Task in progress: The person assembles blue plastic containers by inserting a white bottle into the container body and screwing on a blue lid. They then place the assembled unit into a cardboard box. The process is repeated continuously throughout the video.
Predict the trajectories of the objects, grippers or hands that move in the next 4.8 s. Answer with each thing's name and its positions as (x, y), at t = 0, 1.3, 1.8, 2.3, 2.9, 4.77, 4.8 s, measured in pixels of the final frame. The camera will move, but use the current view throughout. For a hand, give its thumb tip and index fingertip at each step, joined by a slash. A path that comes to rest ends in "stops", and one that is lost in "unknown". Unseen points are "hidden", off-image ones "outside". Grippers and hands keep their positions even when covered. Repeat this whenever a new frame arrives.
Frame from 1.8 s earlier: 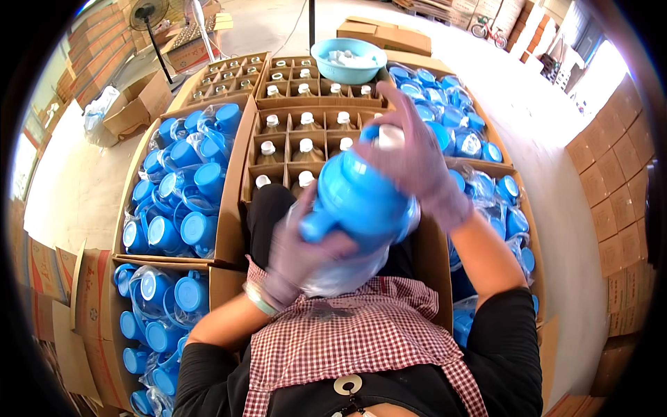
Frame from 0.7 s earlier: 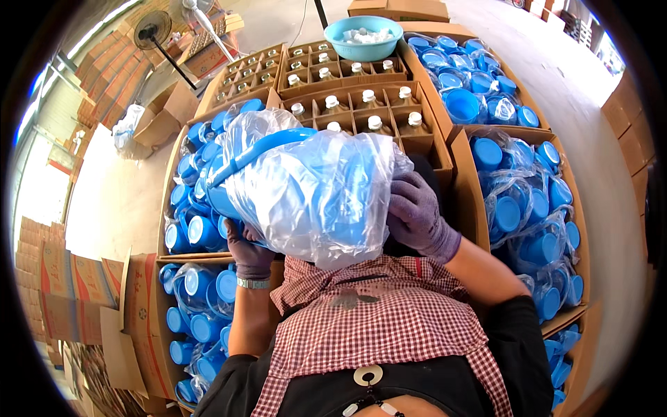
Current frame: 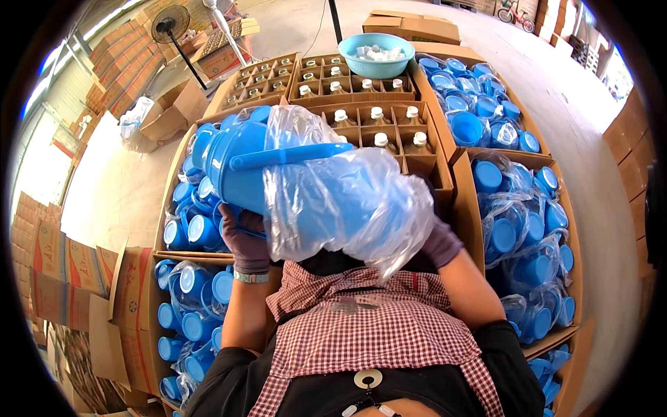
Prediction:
blue thermos in plastic bag: (313, 188) (424, 263) (549, 303) (534, 272) (509, 285) (505, 271) (505, 271)
left hand: (218, 208)/(245, 190) (523, 299)/(539, 295) (530, 384)/(555, 375) (554, 344)/(575, 329) (560, 340)/(569, 321) (292, 170)/(313, 166) (293, 167)/(313, 163)
right hand: (397, 219)/(389, 198) (480, 323)/(483, 304) (555, 344)/(584, 316) (557, 278)/(544, 265) (522, 282)/(510, 280) (560, 261)/(563, 248) (566, 260)/(569, 245)

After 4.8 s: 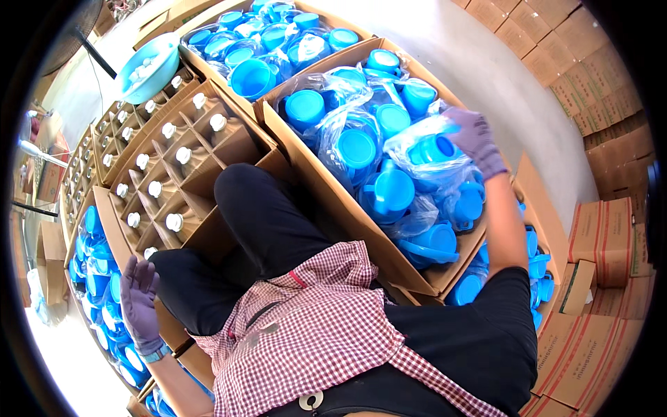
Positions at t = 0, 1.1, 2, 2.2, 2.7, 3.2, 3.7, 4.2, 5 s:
blue thermos body with handle and bag: (429, 158) (203, 263) (208, 278) (193, 295) (163, 253) (161, 260) (161, 256) (167, 251) (178, 258)
blue thermos screw top: (436, 148) (168, 171) (159, 207) (151, 217) (169, 209) (134, 212) (136, 207) (143, 216) (184, 190)
left hand: (121, 282)/(133, 258) (231, 296)/(206, 280) (128, 242)/(141, 209) (121, 263)/(137, 221) (146, 270)/(139, 240) (123, 264)/(117, 229) (109, 258)/(107, 216) (116, 208)/(129, 193) (97, 269)/(103, 241)
right hand: (449, 130)/(442, 113) (216, 245)/(200, 229) (206, 320)/(166, 277) (176, 305)/(136, 265) (187, 182)/(190, 189) (171, 217)/(154, 192) (195, 173)/(195, 180) (183, 184)/(188, 182) (203, 165)/(206, 171)

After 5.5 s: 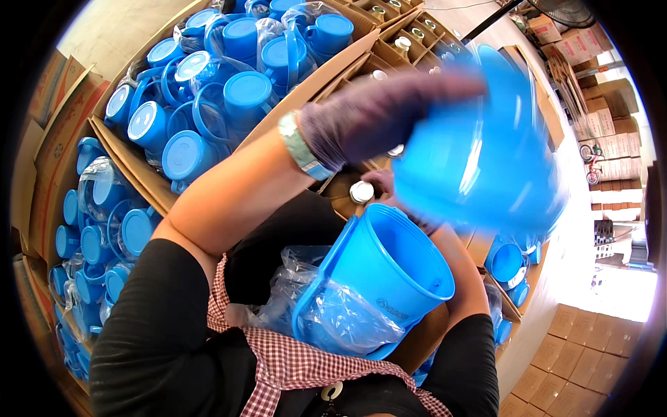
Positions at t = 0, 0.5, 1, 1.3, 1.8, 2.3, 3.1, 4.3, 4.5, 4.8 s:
blue thermos body with handle and bag: (370, 287) (370, 287) (370, 287) (370, 287) (370, 287) (370, 287) (364, 307) (364, 336) (324, 416) (361, 381)
blue thermos screw top: (479, 151) (273, 89) (311, 121) (275, 138) (421, 154) (394, 207) (394, 209) (398, 214) (313, 306) (448, 284)
silver glass liner with white cap: (356, 198) (490, 169) (532, 179) (532, 240) (499, 285) hidden hidden hidden outside hidden
left hand: (482, 81)/(501, 100) (226, 46)/(310, 60) (439, 108)/(452, 136) (361, 91)/(383, 113) (457, 117)/(463, 147) (444, 186)/(434, 179) (428, 228)/(408, 175) (416, 212)/(420, 205) (409, 267)/(426, 221) (333, 414)/(357, 338)
right hand: (363, 202)/(363, 179) (504, 137)/(516, 96) (618, 80)/(609, 76) (554, 130)/(538, 115) (454, 256)/(457, 231) (472, 232)/(486, 184) (494, 267)/(475, 185) (496, 322)/(564, 288) outside (474, 378)/(529, 327)

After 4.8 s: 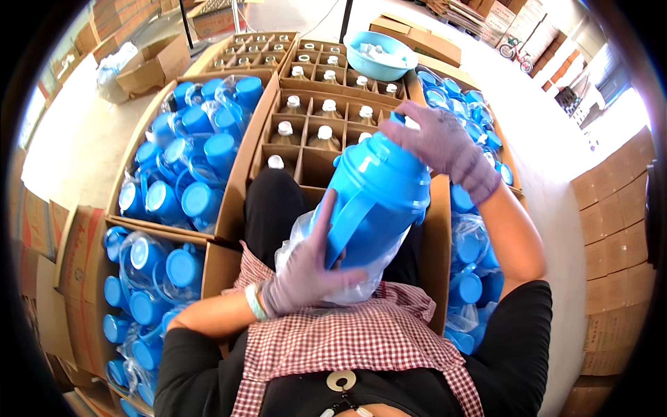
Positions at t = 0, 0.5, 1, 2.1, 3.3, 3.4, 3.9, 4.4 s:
blue thermos body with handle and bag: (360, 231) (337, 252) (308, 272) (329, 262) (326, 191) (322, 185) (342, 179) (334, 189)
blue thermos screw top: (388, 165) (415, 199) (404, 228) (420, 225) (226, 80) (228, 82) (216, 65) (237, 78)
left hand: (362, 274)/(332, 197) (366, 287)/(350, 203) (323, 277)/(345, 191) (267, 265)/(293, 210) (280, 194)/(277, 158) (236, 180)/(266, 161) (261, 188)/(255, 168) (277, 197)/(264, 162)
right hand: (384, 145)/(398, 112) (425, 175)/(434, 146) (420, 225)/(412, 168) (432, 224)/(438, 161) (422, 238)/(430, 232) (422, 231)/(440, 214) (410, 233)/(401, 208) (425, 228)/(422, 212)

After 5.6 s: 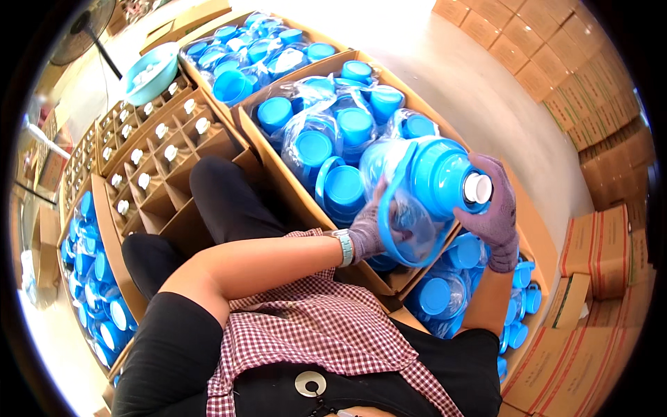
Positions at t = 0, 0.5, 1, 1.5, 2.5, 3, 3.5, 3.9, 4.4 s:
blue thermos body with handle and bag: (401, 177) (394, 154) (397, 173) (385, 179) (385, 179) (385, 179) (385, 179) hidden hidden
blue thermos screw top: (450, 179) (395, 113) (399, 147) (390, 166) (390, 166) (390, 166) hidden hidden hidden
silver glass liner with white cap: (477, 189) (406, 96) (406, 131) (404, 161) hidden hidden hidden hidden hidden
blue cup lid: hidden (431, 202) (431, 202) (433, 198) (397, 151) (398, 156) (398, 156) hidden hidden
blue thermos body with handle and bag: hidden (417, 211) (417, 211) (417, 211) (417, 211) (417, 211) (429, 201) (179, 344) (178, 252)
blue thermos screw top: hidden hidden hidden hidden (432, 207) (432, 207) (363, 189) (271, 170) (146, 151)
left hand: (403, 231)/(403, 202) (406, 147)/(403, 160) (384, 142)/(390, 160) (156, 174)/(184, 163) (108, 240)/(122, 226) (116, 242)/(130, 228) (118, 230)/(135, 216) (163, 255)/(172, 166) (181, 266)/(172, 234)
right hand: (464, 204)/(474, 159) (410, 116)/(388, 86) (409, 153)/(403, 135) (435, 209)/(455, 194) (396, 146)/(410, 134) (421, 175)/(427, 164) (438, 183)/(443, 187) unknown

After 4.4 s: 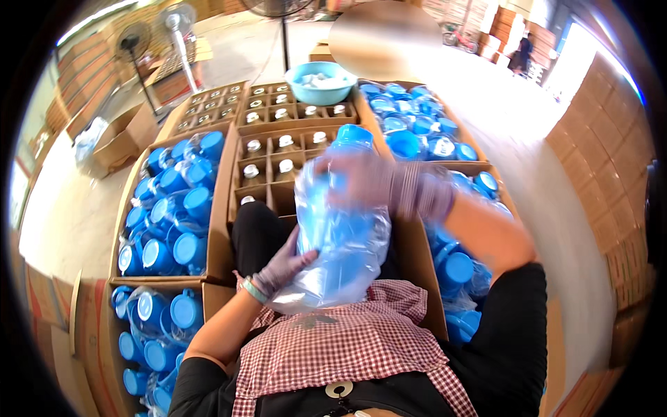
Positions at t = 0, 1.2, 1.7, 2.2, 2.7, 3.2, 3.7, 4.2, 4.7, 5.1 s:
blue thermos body with handle and bag: (339, 240) (307, 209) stops
blue thermos screw top: (350, 151) (296, 171) (299, 160) (303, 168) (242, 140) (213, 216) (208, 153) (229, 185) (302, 148) (300, 163)
silver glass liner with white cap: hidden (259, 162) (259, 162) (259, 162) (259, 162) (255, 213) (263, 86) (303, 138) (302, 184) hidden
left hand: (318, 251)/(310, 223) (258, 181)/(266, 177) (268, 172)/(274, 171) (274, 193)/(272, 189) (201, 133)/(231, 128) (180, 216)/(201, 210) (195, 131)/(213, 121) (237, 154)/(262, 158) (282, 119)/(305, 128) (283, 137)/(305, 145)
right hand: (327, 197)/(316, 171) (333, 191)/(325, 165) (340, 166)/(330, 156) (341, 167)/(335, 169) (277, 108)/(255, 106) (255, 210)/(241, 197) (277, 16)/(275, 5) (286, 77)/(283, 73) (319, 159)/(317, 159) (302, 126)/(300, 121)

